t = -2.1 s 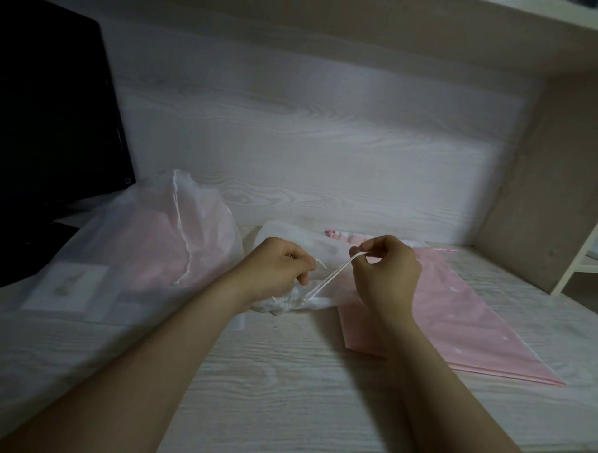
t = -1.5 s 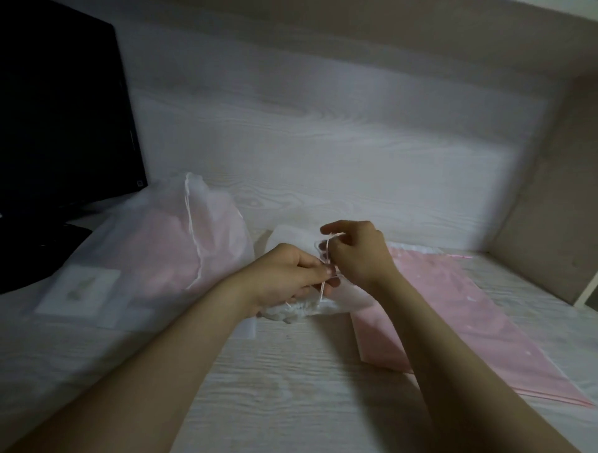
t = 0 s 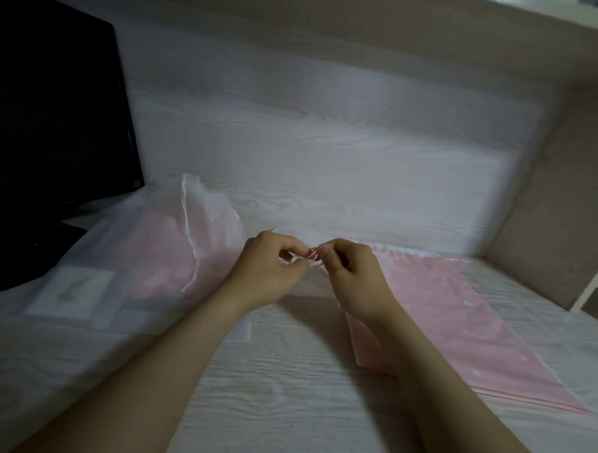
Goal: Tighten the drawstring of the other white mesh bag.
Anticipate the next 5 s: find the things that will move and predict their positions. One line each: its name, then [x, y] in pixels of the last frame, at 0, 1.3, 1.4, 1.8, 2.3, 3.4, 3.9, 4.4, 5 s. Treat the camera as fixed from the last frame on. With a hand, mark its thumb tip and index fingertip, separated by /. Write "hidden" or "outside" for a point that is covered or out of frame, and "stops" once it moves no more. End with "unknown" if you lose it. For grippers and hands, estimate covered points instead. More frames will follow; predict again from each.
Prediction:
white mesh drawstring bag: [314, 276] [314, 266] [319, 265] [316, 264] [308, 259] [303, 266] [305, 267] [311, 267] [315, 271]
left hand: [307, 261]/[319, 258] [297, 249]/[297, 255] [305, 257]/[301, 260] [305, 263]/[298, 263] [300, 260]/[290, 256] [304, 250]/[296, 258] [289, 249]/[287, 254] [300, 243]/[296, 251] [316, 234]/[311, 253]
right hand: [325, 246]/[314, 261] [341, 247]/[347, 257] [348, 244]/[353, 255] [341, 242]/[339, 256] [321, 256]/[316, 260] [327, 250]/[321, 259] [324, 255]/[318, 259] [332, 247]/[330, 255] [321, 243]/[333, 260]

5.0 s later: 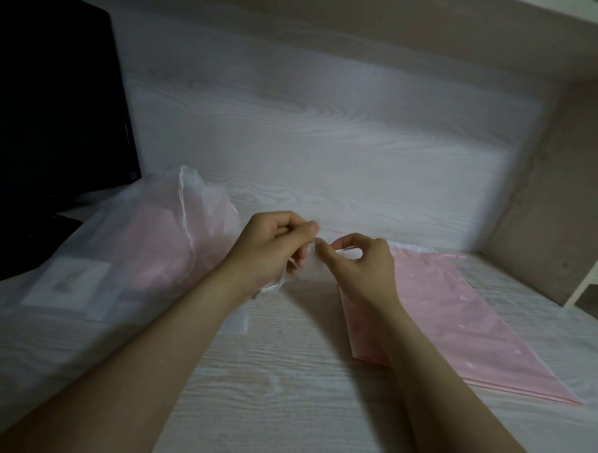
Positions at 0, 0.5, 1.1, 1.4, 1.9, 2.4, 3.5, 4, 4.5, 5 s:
white mesh drawstring bag: [313, 264] [309, 272] [310, 268] [311, 269] [317, 268] [313, 261] [319, 266] [304, 276] [302, 279] [305, 273]
left hand: [314, 228]/[308, 247] [308, 217]/[306, 236] [298, 236]/[309, 249] [304, 238]/[311, 251] [310, 243]/[302, 251] [303, 263]/[305, 273] [303, 256]/[309, 265] [306, 254]/[309, 259] [301, 271]/[304, 272] [295, 259]/[304, 251]
right hand: [319, 236]/[330, 253] [305, 257]/[318, 268] [323, 240]/[314, 243] [317, 242]/[310, 237] [327, 245]/[324, 247] [331, 262]/[327, 249] [345, 244]/[336, 237] [304, 267]/[300, 252] [316, 266]/[303, 266] [308, 263]/[304, 267]

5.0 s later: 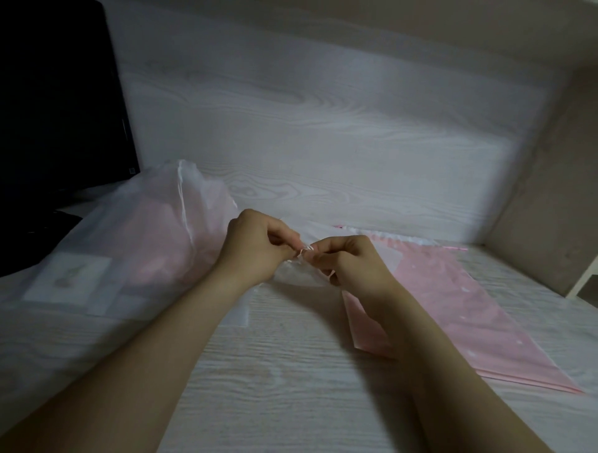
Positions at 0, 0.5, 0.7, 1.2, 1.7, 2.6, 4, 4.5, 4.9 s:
white mesh drawstring bag: [306, 266] [311, 266] [312, 265] [307, 259] [311, 261] [315, 255] [372, 206] [286, 205] [205, 228]
left hand: [295, 252]/[305, 244] [313, 249]/[311, 251] [313, 247]/[311, 251] [278, 177]/[270, 200] [293, 239]/[285, 241] [273, 257]/[273, 252] [321, 139]/[319, 134] outside [177, 135]/[167, 87]
right hand: [308, 256]/[305, 261] [319, 249]/[315, 261] [317, 249]/[312, 255] [322, 244]/[317, 249] [329, 242]/[326, 242] [357, 244]/[354, 247] [432, 198]/[437, 180] [398, 127]/[392, 109] [260, 207]/[261, 159]

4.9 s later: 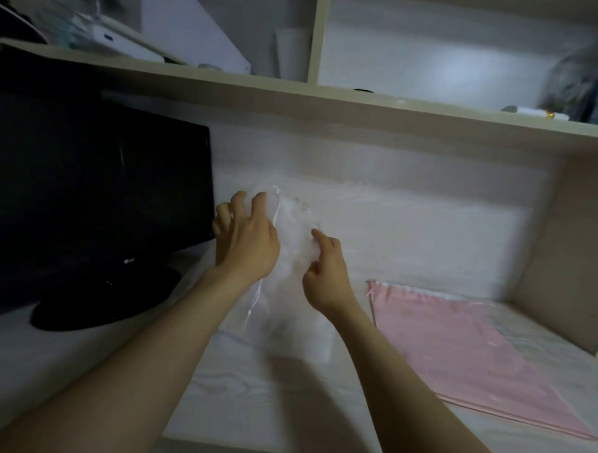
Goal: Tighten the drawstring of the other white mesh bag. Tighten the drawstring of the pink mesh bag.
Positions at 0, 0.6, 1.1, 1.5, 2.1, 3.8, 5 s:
white mesh drawstring bag: [285, 285] [259, 289] [265, 292] [249, 285] stops
pink drawstring bag: [453, 350] [453, 350] [453, 350] [453, 350] [458, 353] [368, 292] [378, 293]
left hand: [267, 223]/[262, 194] [266, 299]/[252, 265] [267, 296]/[252, 268] [307, 280]/[294, 288] [337, 301]/[334, 305] [365, 295]/[366, 298] [343, 306]/[351, 286]
right hand: [318, 270]/[317, 235] [274, 290]/[281, 254] [294, 285]/[290, 275] [347, 315]/[346, 302] [392, 303]/[392, 299] [414, 293]/[416, 291] [429, 317]/[425, 301]

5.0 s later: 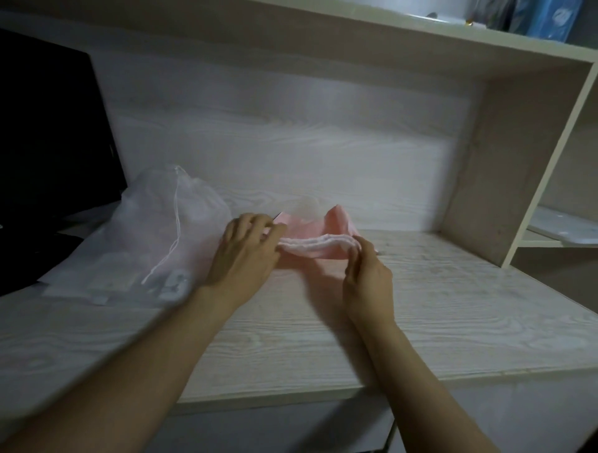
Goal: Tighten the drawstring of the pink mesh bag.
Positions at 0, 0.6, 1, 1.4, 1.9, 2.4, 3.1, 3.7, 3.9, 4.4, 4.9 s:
pink drawstring bag: [315, 235] [311, 239] [310, 244] [308, 251] stops
left hand: [271, 250]/[278, 228] [246, 232]/[238, 245] [212, 225]/[220, 249] [209, 214]/[222, 227] [192, 208]/[199, 238] [248, 245]/[234, 268] [221, 225]/[216, 252] [275, 255]/[266, 266] [289, 267]/[271, 270] [280, 259]/[281, 257] [269, 246]/[279, 232]
right hand: [355, 248]/[352, 234] [362, 256]/[362, 257] [380, 264]/[374, 250] [389, 257]/[392, 256] [416, 268]/[413, 258] [364, 271]/[357, 260] [385, 254]/[386, 275] [377, 280]/[379, 281] [372, 267]/[376, 250] [342, 263]/[352, 264] [336, 259]/[340, 260]

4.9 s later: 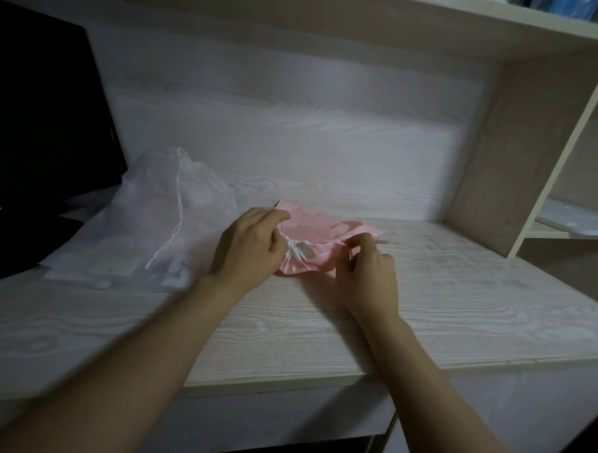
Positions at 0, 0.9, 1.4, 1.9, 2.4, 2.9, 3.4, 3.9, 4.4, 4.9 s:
pink drawstring bag: [316, 238] [315, 245] [311, 244] [311, 247] [305, 247] [302, 244] [302, 239] [306, 233] [302, 235] [301, 234]
left hand: [274, 232]/[284, 218] [294, 229]/[308, 205] [315, 235]/[300, 226] [297, 224]/[304, 233] [313, 237]/[313, 254] [306, 225]/[307, 239] [296, 238]/[289, 235] [295, 239]/[299, 236] [276, 207]/[281, 227] [253, 204]/[244, 207]
right hand: [342, 247]/[346, 247] [302, 220]/[303, 228] [323, 227]/[326, 230] [339, 214]/[336, 243] [330, 217]/[314, 205] [299, 240]/[295, 213] [303, 238]/[298, 238] [304, 232]/[296, 241] [313, 223]/[306, 230] [316, 229]/[307, 235]

